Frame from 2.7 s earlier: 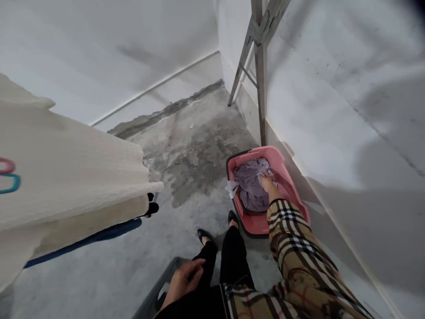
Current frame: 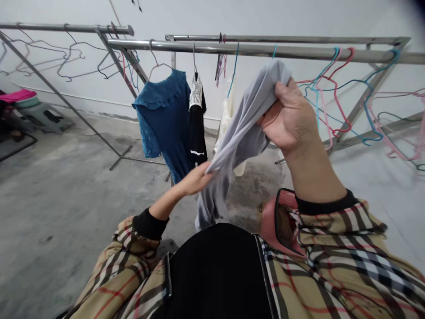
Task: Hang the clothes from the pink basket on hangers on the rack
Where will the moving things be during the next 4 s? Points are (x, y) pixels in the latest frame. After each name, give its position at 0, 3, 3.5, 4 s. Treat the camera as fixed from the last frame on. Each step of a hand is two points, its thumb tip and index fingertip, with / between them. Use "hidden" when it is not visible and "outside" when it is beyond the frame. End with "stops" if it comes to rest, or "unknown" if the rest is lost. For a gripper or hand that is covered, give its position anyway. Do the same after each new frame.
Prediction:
light lavender garment: (239, 137) (220, 178) (216, 175) (237, 186)
turquoise hanger: (317, 93) (298, 138) (276, 201) (264, 193)
left hand: (217, 175)/(219, 172) (214, 156)/(214, 156) (212, 154)/(213, 153) (244, 184)/(246, 186)
right hand: (270, 84)/(270, 77) (297, 179)/(295, 177) (278, 206)/(269, 204) (249, 186)/(249, 197)

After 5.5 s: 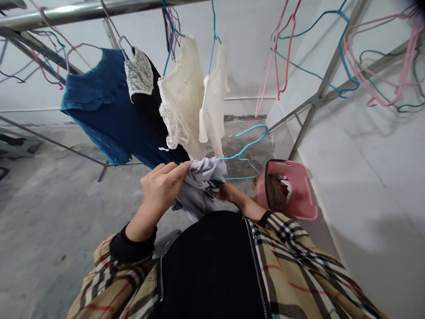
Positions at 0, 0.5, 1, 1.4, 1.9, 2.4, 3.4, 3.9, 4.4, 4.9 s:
light lavender garment: (201, 184) (198, 182) (201, 185) (202, 183) (208, 175) (202, 177) (231, 188) (252, 191) (259, 148) (229, 115)
turquoise hanger: (232, 164) (206, 165) (198, 163) (196, 164) (195, 158) (208, 161) (244, 166) (257, 166) (255, 56) (233, 53)
left hand: (184, 168)/(189, 162) (168, 176)/(171, 171) (165, 182)/(167, 177) (165, 184)/(166, 180) (171, 183)/(172, 178) (169, 171)/(172, 168) (199, 167)/(204, 164) (209, 159)/(210, 152) (213, 171)/(215, 160) (214, 177)/(218, 171)

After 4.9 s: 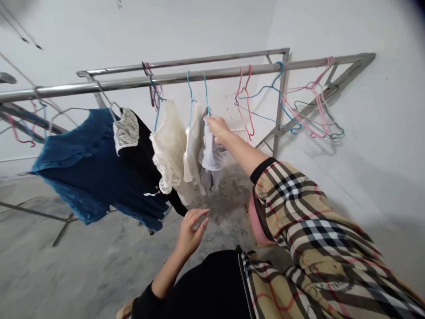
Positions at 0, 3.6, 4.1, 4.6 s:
light lavender garment: (212, 155) (212, 142) stops
right hand: (204, 117)/(203, 120) (253, 205)/(248, 205) (222, 192)/(218, 192) unknown

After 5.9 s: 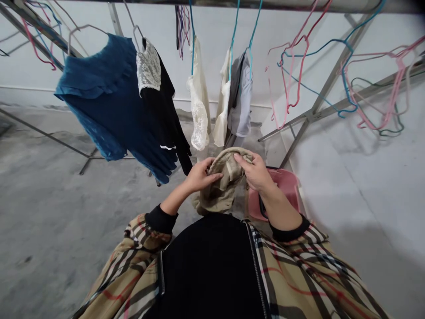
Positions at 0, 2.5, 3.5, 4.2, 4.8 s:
khaki shirt: (222, 182) (204, 186) (228, 189) (208, 191) (210, 187)
light pink hanger: (279, 78) (257, 202) (250, 187) (245, 174) (212, 165)
left hand: (220, 174)/(219, 162) (201, 161)/(201, 161) (225, 190)/(230, 178) (205, 174)/(214, 168) (175, 171)/(181, 166)
right hand: (232, 156)/(228, 154) (274, 208)/(266, 208) (235, 183)/(237, 190) (240, 187)/(241, 183) (256, 175)/(255, 173)

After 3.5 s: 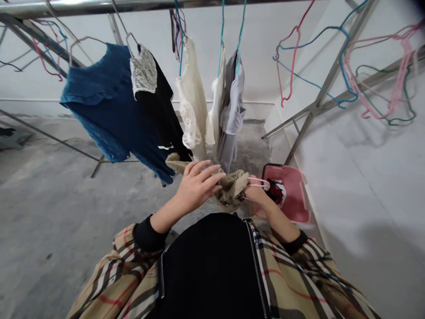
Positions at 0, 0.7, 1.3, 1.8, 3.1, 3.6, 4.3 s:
khaki shirt: (222, 186) (205, 188) (206, 184) (211, 178) (220, 178) (236, 188) (259, 189)
light pink hanger: (247, 183) (243, 170) (211, 162) (200, 157) (222, 165) (244, 171) (292, 178)
left hand: (220, 186)/(224, 175) (198, 172)/(206, 165) (170, 170)/(175, 164) (166, 169)/(171, 166) (191, 170)/(196, 168) (205, 169)/(210, 167) (215, 173)/(218, 169)
right hand: (231, 180)/(234, 187) (238, 185)/(240, 181) (253, 171)/(252, 170) (263, 164)/(263, 163) (255, 174)/(249, 177) (274, 184)/(268, 189) (304, 172)/(292, 175)

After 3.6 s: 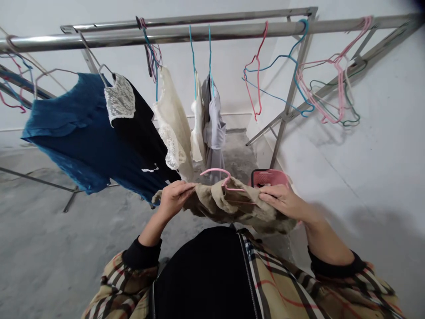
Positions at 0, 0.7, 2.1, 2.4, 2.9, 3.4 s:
khaki shirt: (226, 204) (244, 202) (294, 215) (273, 186) (241, 129) hidden
light pink hanger: (229, 189) (269, 190) (271, 179) (266, 143) (246, 58) hidden
left hand: (193, 189)/(197, 186) (204, 191)/(206, 186) (197, 198)/(198, 192) (199, 199)/(201, 194) (201, 202)/(202, 197) (205, 201)/(207, 197)
right hand: (260, 195)/(256, 201) (284, 180)/(275, 183) (323, 205)/(306, 197) (297, 176)/(289, 170) (248, 105)/(243, 92) unknown

